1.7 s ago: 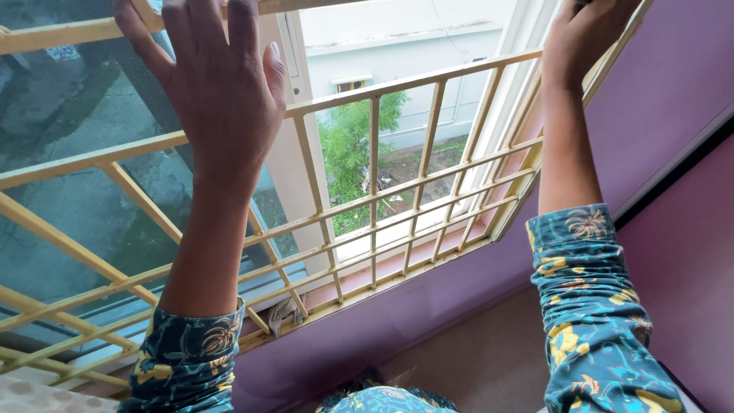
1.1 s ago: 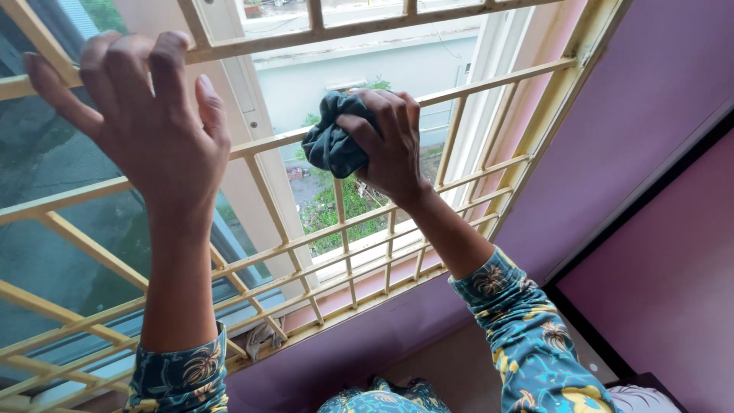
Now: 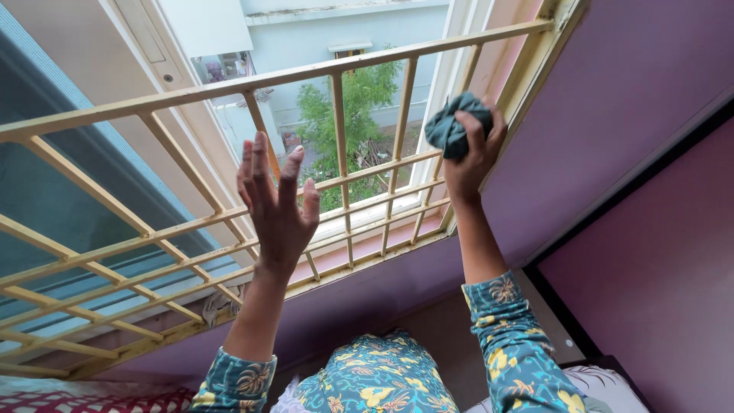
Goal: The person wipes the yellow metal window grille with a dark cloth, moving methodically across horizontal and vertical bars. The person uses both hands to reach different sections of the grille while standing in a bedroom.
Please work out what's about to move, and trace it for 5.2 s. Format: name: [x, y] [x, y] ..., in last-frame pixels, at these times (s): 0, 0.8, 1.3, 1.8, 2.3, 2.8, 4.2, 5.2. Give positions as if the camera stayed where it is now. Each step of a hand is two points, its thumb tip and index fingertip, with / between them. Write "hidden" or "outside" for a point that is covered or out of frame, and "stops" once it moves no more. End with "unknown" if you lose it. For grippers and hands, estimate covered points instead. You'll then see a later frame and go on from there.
dark teal cloth: [456, 126] [400, 99] [403, 182] [454, 165] [482, 179] [395, 222] [396, 236] [367, 250]
left hand: [307, 177]/[297, 147] [307, 182]/[304, 177] [306, 182]/[305, 180] [303, 184]/[301, 183] [305, 185]/[303, 184] [306, 186]/[304, 185] [310, 189]/[307, 190] [309, 203]/[304, 190]
right hand: [448, 126]/[460, 116] [394, 108]/[389, 90] [391, 191]/[393, 178] [446, 164]/[475, 146] [478, 182]/[491, 161] [391, 229]/[382, 209] [380, 248]/[391, 224] [361, 252]/[370, 237]

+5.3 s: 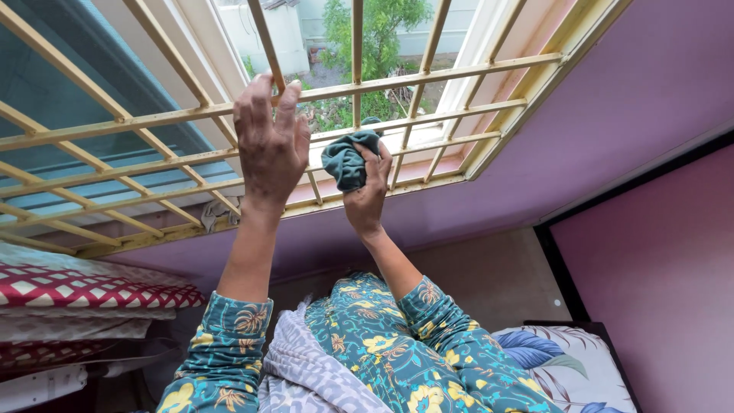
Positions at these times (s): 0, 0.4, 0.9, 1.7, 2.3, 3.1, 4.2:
dark teal cloth: [350, 158] [315, 206] [176, 139] outside outside outside outside
left hand: [301, 117]/[294, 88] [301, 209]/[309, 197] [174, 134]/[142, 118] outside outside outside outside
right hand: [344, 168]/[358, 146] [319, 225]/[306, 196] [262, 156]/[248, 130] [261, 131]/[249, 125] [258, 137]/[246, 127] [78, 70]/[59, 27] [80, 70]/[58, 41]

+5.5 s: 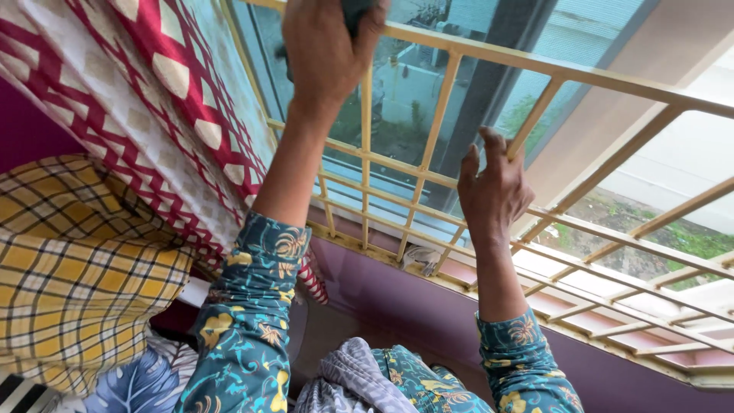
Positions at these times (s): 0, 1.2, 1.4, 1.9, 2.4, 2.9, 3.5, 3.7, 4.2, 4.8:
right hand: [473, 149]/[483, 132] outside outside outside outside outside outside outside outside outside

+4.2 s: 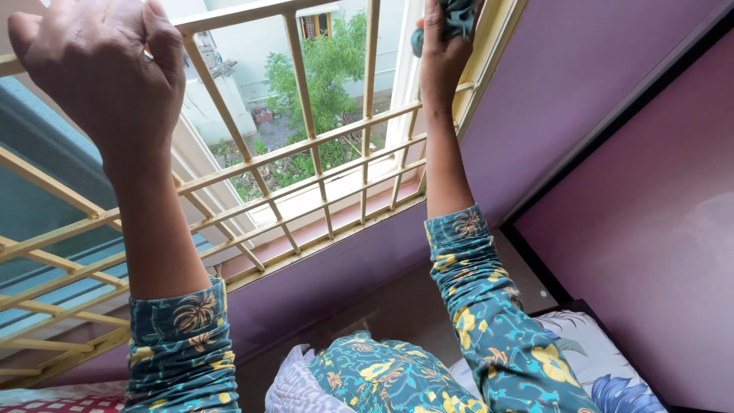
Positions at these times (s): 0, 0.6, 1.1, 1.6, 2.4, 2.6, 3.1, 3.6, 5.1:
dark teal cloth: [450, 21] [416, 34] [416, 69] [280, 54] [274, 98] [281, 116] [310, 139] [432, 82] [360, 156]
left hand: [129, 31]/[139, 41] [119, 42]/[114, 20] [119, 44]/[114, 14] [118, 41]/[115, 21] [107, 38]/[113, 31] [102, 38]/[110, 30] [106, 41]/[110, 32] [98, 43]/[110, 39] [240, 181]/[237, 166]
right hand: [434, 11]/[446, 3] [414, 43]/[405, 10] [412, 83]/[415, 41] [283, 78]/[291, 27] [269, 104]/[253, 87] [285, 130]/[262, 111] [309, 150]/[301, 140] [424, 90]/[424, 74] [352, 166]/[366, 153]

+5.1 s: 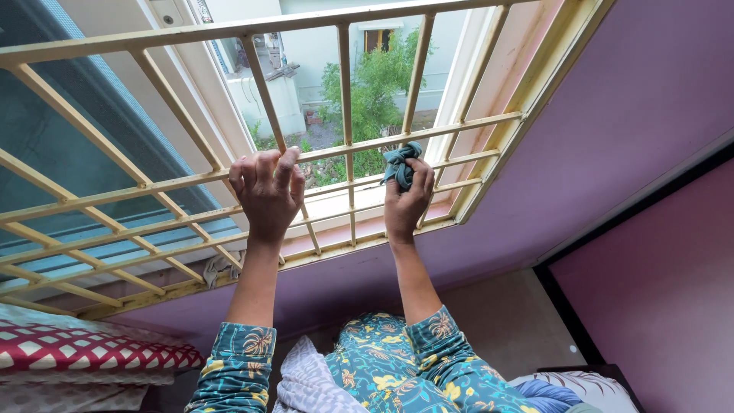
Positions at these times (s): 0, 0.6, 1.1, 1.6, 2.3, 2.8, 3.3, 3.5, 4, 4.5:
dark teal cloth: [401, 164] [407, 166] [397, 173] [358, 185] [475, 159] [348, 197] [390, 192] [369, 196] [289, 217] [234, 230]
left hand: [293, 166]/[294, 152] [296, 166]/[295, 150] [295, 166]/[297, 151] [296, 171]/[299, 154] [295, 174]/[302, 156] [296, 176]/[301, 158] [311, 203]/[304, 165] [297, 349]/[314, 308] [287, 319]/[292, 308] [105, 291]/[104, 283]
right hand: [393, 173]/[408, 163] [399, 176]/[409, 161] [388, 183]/[391, 167] [350, 193]/[351, 176] [464, 169]/[470, 153] [345, 209]/[341, 193] [379, 208]/[379, 187] [361, 208]/[361, 191] [279, 227]/[279, 213] [229, 238]/[225, 224]

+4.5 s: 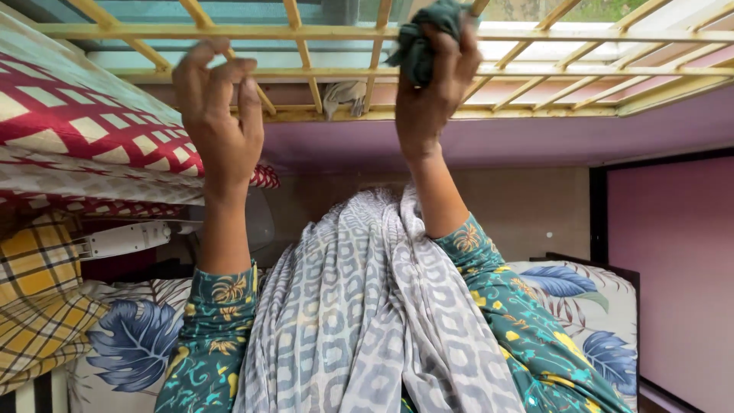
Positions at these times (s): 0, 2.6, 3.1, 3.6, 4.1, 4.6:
dark teal cloth: [429, 40] hidden hidden [465, 96] [468, 121] [415, 30]

